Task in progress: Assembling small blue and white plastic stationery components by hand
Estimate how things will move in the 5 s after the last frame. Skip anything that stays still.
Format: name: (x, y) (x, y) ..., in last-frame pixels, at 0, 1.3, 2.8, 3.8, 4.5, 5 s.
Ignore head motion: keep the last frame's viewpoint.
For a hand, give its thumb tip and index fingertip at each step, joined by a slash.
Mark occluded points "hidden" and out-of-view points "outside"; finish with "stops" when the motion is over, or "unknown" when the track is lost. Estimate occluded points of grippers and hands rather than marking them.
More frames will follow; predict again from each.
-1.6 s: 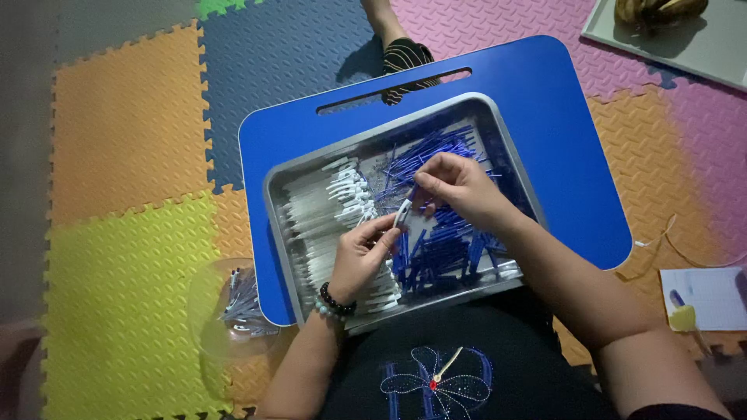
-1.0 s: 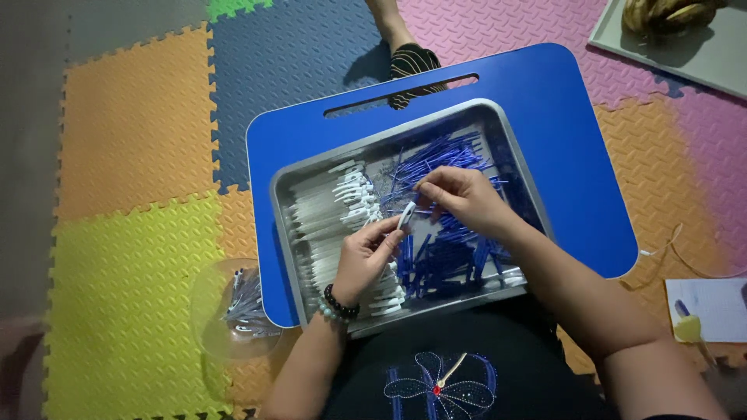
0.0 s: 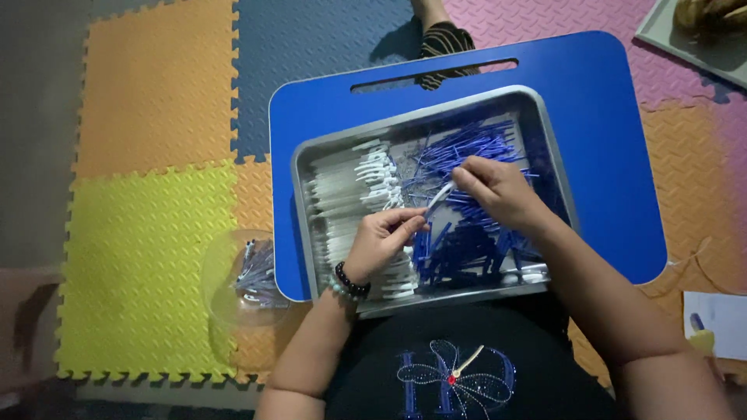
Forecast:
clear pen barrel with white clip: hidden (371, 232) (429, 207) (411, 195) (408, 191) (428, 211)
thin blue ink refill: hidden hidden hidden (454, 165) (475, 147) (462, 167)
left hand: (423, 220)/(429, 209) (219, 251)/(210, 244) (427, 227)/(427, 203) (413, 214)/(409, 193) (409, 212)/(403, 191) (425, 227)/(427, 209)
right hand: (455, 172)/(462, 190) (431, 212)/(443, 211) (444, 180)/(442, 170) (461, 164)/(463, 160) (494, 132)/(491, 138) (479, 145)/(483, 122)

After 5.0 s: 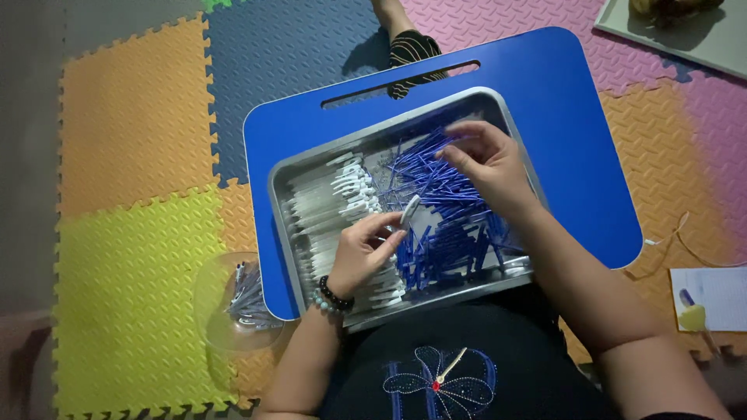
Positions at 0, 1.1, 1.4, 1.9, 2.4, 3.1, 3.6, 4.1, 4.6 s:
clear pen barrel with white clip: (406, 217) (375, 195) (383, 199) (392, 204) (403, 213) (405, 212) (403, 210) (404, 214) (349, 216)
left hand: (403, 233)/(403, 215) (381, 216)/(371, 197) (387, 220)/(379, 199) (391, 222)/(387, 203) (403, 228)/(401, 210) (403, 231)/(403, 212) (403, 228)/(403, 211) (401, 230)/(402, 213) (350, 228)/(345, 209)
right hand: (442, 149)/(444, 126) (406, 234)/(406, 227) (428, 174)/(427, 166) (441, 159)/(434, 156) (429, 175)/(422, 159) (425, 176)/(423, 162) (421, 181)/(413, 181) (414, 187)/(415, 196) (414, 191)/(410, 187)

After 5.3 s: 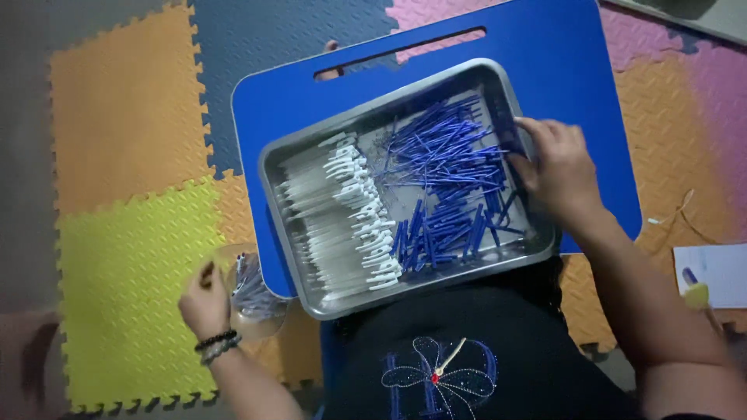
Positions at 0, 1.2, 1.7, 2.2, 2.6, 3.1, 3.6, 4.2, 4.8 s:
clear pen barrel with white clip: hidden (367, 234) (408, 238) stops
left hand: (216, 263)/(209, 261) (370, 243)/(374, 231) (406, 252)/(411, 236) stops
right hand: (512, 158)/(516, 120) (426, 197)/(420, 186) (412, 220)/(412, 206) (419, 231)/(418, 226) (477, 184)/(478, 173) (475, 185)/(469, 177) (472, 185)/(463, 181) (476, 231)/(479, 218) (481, 201)/(475, 198)

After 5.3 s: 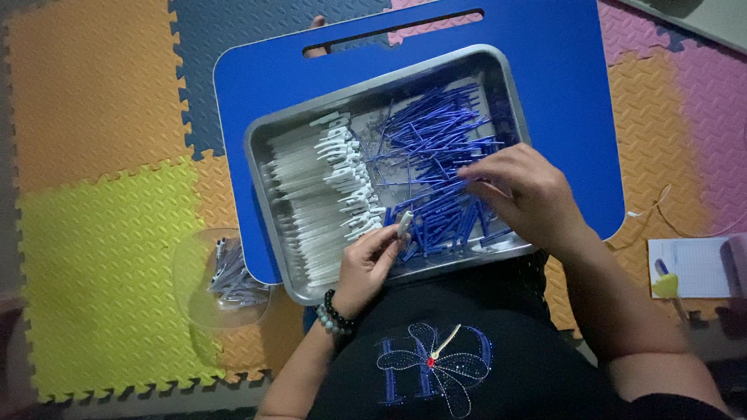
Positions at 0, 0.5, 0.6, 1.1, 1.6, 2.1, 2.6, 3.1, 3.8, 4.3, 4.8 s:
clear pen barrel with white clip: (404, 226) (404, 230) (403, 229) (398, 225) (387, 220) (391, 221) (399, 222) (396, 220) (393, 213) stops
thin blue ink refill: (447, 182) (409, 199) (410, 194) (402, 194) hidden hidden hidden hidden hidden hidden hidden
short blue pen plunger: hidden hidden hidden hidden hidden (420, 189) (410, 191) (405, 189) (407, 192) hidden hidden
left hand: (399, 242)/(403, 226) (402, 244)/(405, 229) (402, 244)/(405, 228) (394, 241)/(400, 224) (391, 238)/(391, 218) (396, 238)/(394, 215) (399, 242)/(398, 222) (394, 237)/(397, 216) (386, 233)/(389, 215) stops
right hand: (469, 183)/(463, 176) (410, 191)/(407, 177) (414, 186)/(412, 151) (415, 188)/(405, 177) (419, 226)/(421, 229) (428, 200)/(416, 172) (410, 191)/(410, 163) (405, 191)/(397, 168) (411, 180)/(413, 186) (408, 183)/(411, 192) (406, 188)/(406, 193)

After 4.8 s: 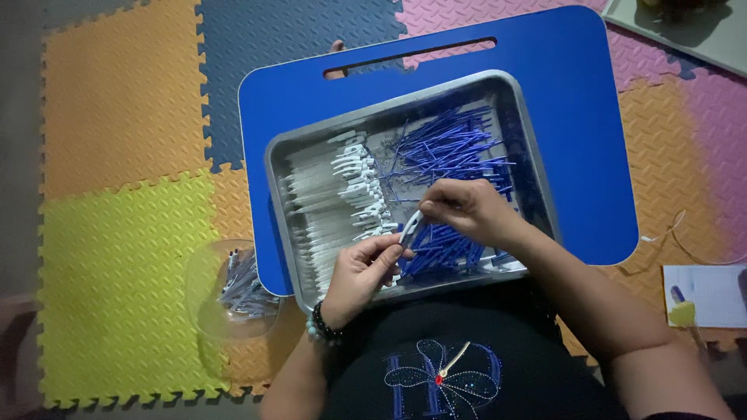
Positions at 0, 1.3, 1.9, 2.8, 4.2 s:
clear pen barrel with white clip: (407, 233) (405, 236) (406, 242) (219, 278) hidden
left hand: (399, 249)/(405, 236) (400, 246)/(409, 234) (403, 249)/(410, 236) (204, 287)/(193, 272) (411, 233)/(401, 194)
right hand: (422, 207)/(422, 212) (424, 200)/(421, 207) (426, 203)/(424, 209) (418, 218)/(413, 215) (432, 193)/(429, 180)

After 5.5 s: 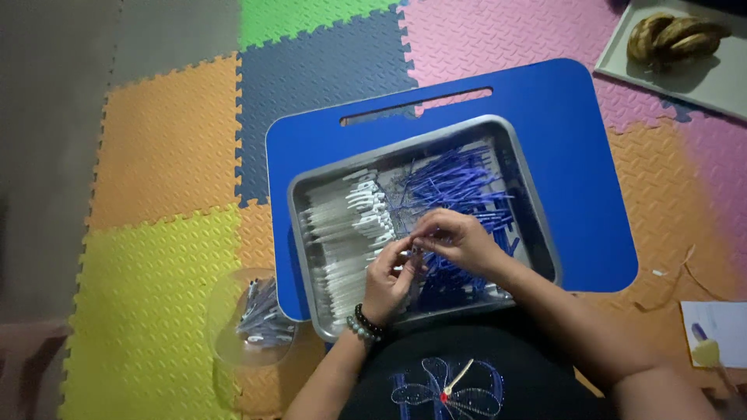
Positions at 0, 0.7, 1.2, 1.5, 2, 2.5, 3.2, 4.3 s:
thin blue ink refill: hidden hidden (471, 216) (469, 206) (440, 218) (446, 205) (425, 226) hidden
right hand: (415, 244)/(415, 237) (482, 219)/(485, 214) (483, 216)/(482, 210) (472, 210)/(472, 202) (446, 219)/(439, 195) (450, 194)/(452, 181) (426, 216)/(429, 194) (450, 273)/(453, 266)

